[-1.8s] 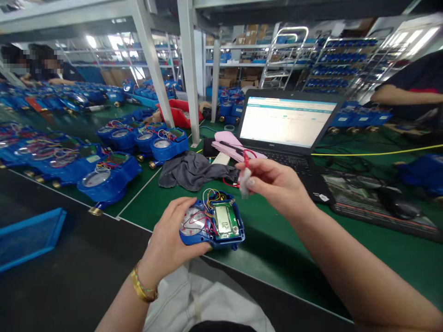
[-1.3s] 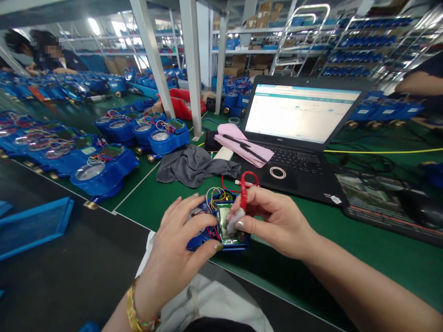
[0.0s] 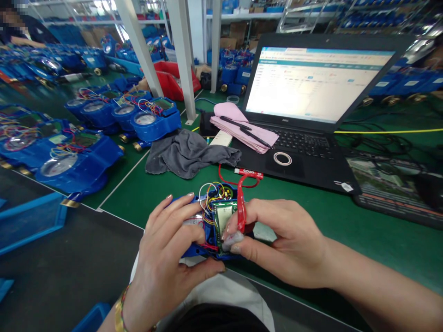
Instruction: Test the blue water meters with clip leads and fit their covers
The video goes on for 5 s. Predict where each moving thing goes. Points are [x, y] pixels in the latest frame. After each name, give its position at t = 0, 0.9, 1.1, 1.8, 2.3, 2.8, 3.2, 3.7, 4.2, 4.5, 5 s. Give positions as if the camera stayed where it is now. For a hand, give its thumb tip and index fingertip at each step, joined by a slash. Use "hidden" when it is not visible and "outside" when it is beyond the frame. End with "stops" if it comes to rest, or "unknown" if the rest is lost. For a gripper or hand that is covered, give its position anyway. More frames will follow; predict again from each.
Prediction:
open blue water meter with LCD board: [211, 229] [207, 227] [206, 225] [201, 219] stops
red test lead with grey clip: [236, 235] [280, 193] [265, 256] stops
grey cloth: [187, 155] [187, 155] [187, 155] [174, 153] [163, 155] [162, 156] [164, 156] [165, 156] [172, 154] [173, 152] [177, 148]
pink paper stack with black pen: [244, 128] [244, 128] [244, 128] [244, 128] [238, 124] [246, 107] [253, 95] [254, 112] [259, 128] stops
left hand: [222, 252]/[205, 245] [211, 249]/[200, 244] unknown
right hand: [229, 240]/[231, 240] [284, 204]/[278, 206] [277, 210]/[276, 213] [275, 165]/[271, 168] [257, 145]/[258, 139] unknown

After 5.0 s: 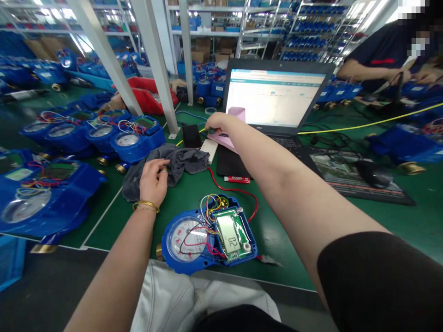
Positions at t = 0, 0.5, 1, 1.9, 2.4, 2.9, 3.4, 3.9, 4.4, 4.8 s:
open blue water meter with LCD board: [206, 240] [206, 240] [216, 239] [218, 249] [216, 248] [212, 245] [210, 244] [209, 244] [208, 240] [205, 236]
green-handled screwdriver: [207, 133] [195, 184] [204, 178] [322, 232] [317, 228] [304, 218] [314, 222] [305, 212] [318, 208] [409, 272]
left hand: [165, 169]/[168, 163] [181, 202]/[185, 187] [245, 265]/[205, 200] [254, 269]/[218, 216] [256, 263]/[217, 213] [259, 262]/[217, 212] [260, 261]/[213, 210] [254, 257]/[211, 210] [269, 281]/[211, 209] [212, 270]/[235, 303]
right hand: [202, 123]/[205, 123] [206, 146]/[207, 146] [206, 177]/[196, 176] [293, 258]/[297, 253] [286, 255]/[294, 247] [287, 233]/[284, 226] [286, 245]/[294, 235] [292, 226]/[289, 221] [299, 220]/[296, 213] [386, 302]/[405, 287]

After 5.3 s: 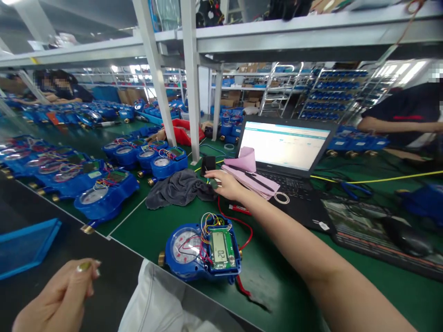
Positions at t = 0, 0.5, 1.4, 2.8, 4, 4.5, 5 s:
open blue water meter with LCD board: [202, 252] [202, 252] [209, 253] [213, 262] [212, 261] [207, 260] [206, 259]
red test lead with grey clip: [251, 297] [251, 297] [278, 215] [231, 255] [228, 253] [224, 254] [224, 257]
right hand: [211, 185]/[205, 179] [238, 206]/[235, 206] [270, 219]/[267, 216] [223, 260]/[223, 257] [222, 254]/[220, 256] [220, 253]/[219, 258] [219, 257]/[218, 261]

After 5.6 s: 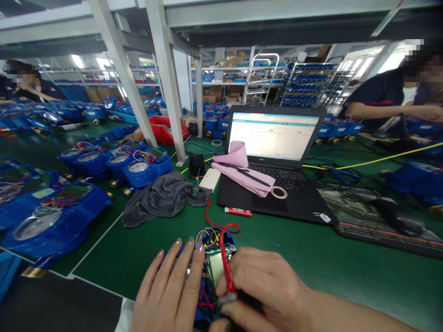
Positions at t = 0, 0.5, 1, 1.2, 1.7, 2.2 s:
open blue water meter with LCD board: [204, 279] [211, 232] [210, 275] [205, 278] stops
left hand: [208, 303]/[202, 252] [262, 247]/[261, 220] [206, 302]/[203, 255] [214, 302]/[204, 252] stops

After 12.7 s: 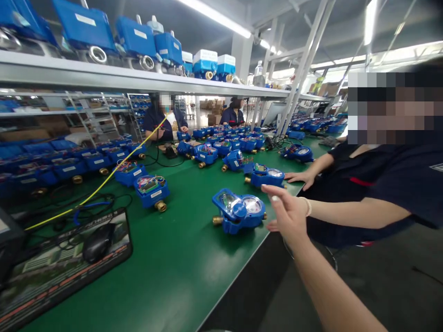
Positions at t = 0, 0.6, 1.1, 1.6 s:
blue water meter with cover: [239, 212] [226, 217] [158, 271] [152, 277]
right hand: [266, 199]/[257, 191] [231, 196]/[231, 205] [176, 271]/[172, 267] [159, 252]/[153, 215]

